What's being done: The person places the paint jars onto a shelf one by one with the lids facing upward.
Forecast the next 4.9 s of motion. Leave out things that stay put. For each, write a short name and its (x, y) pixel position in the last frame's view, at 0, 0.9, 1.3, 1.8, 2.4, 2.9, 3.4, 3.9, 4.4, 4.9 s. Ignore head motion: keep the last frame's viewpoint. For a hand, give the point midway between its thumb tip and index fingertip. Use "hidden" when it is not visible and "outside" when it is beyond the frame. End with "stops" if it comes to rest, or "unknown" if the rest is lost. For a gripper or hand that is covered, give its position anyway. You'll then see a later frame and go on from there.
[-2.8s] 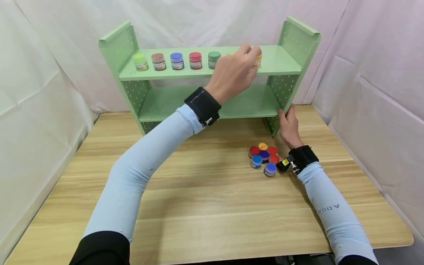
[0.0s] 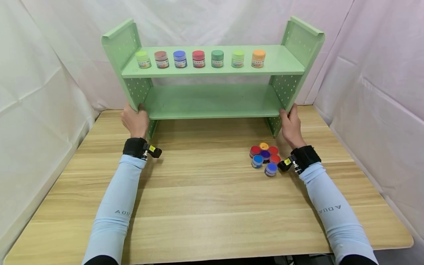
red paint jar: (273, 152) (273, 152) (273, 152) (273, 151) (277, 148) (279, 145) (278, 145) (279, 144) (279, 139) (277, 131)
right hand: (286, 103) (285, 118) (278, 141) (274, 149) (278, 144) (280, 141) (277, 145) (278, 145) (280, 140) (278, 130)

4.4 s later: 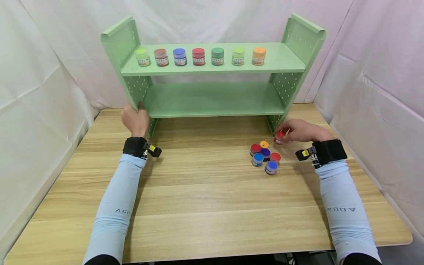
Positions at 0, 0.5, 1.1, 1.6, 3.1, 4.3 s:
red paint jar: (280, 138) (277, 129) (270, 107) (265, 97) (268, 99) (268, 98)
right hand: (280, 138) (278, 128) (270, 108) (263, 97) (269, 96) (258, 125)

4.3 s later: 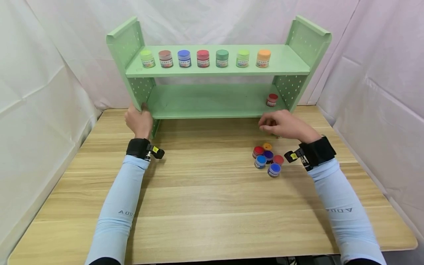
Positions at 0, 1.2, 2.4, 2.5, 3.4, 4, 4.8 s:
orange paint jar: (268, 148) (267, 148) (267, 141) (267, 142) (267, 142) (267, 138) (268, 126)
right hand: (262, 127) (269, 145) (266, 141) (266, 141) (267, 141) (266, 138) (267, 127)

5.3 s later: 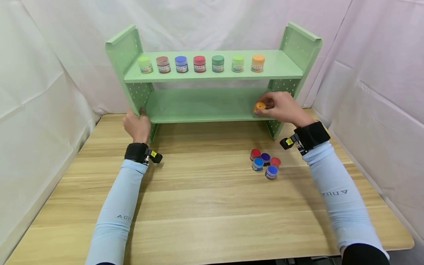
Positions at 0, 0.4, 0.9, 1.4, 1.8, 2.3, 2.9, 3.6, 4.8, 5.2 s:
dark red paint jar: (255, 155) (255, 155) (255, 155) (255, 155) (255, 155) (255, 155) (255, 155) (255, 155) (257, 149) (258, 146)
right hand: (258, 108) (254, 104) (254, 102) (254, 101) (253, 102) (253, 96) (258, 124) (255, 140) (257, 147) (259, 144)

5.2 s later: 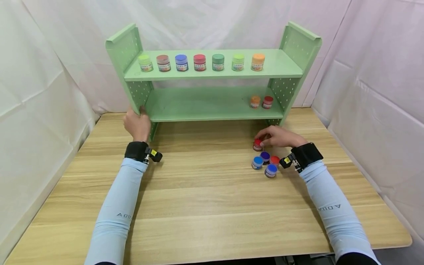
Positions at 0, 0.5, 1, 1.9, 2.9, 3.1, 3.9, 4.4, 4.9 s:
dark red paint jar: (258, 145) (259, 145) (260, 145) (259, 144) (254, 127) (252, 118) (242, 104) stops
right hand: (259, 143) (258, 145) (260, 145) (259, 144) (253, 128) (251, 118) (239, 106) (238, 103) (238, 100)

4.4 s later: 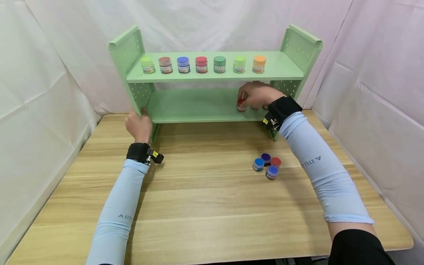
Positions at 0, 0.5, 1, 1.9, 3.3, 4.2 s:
right hand: (239, 104) (239, 102) (238, 97) (253, 131) (262, 157) (262, 155)

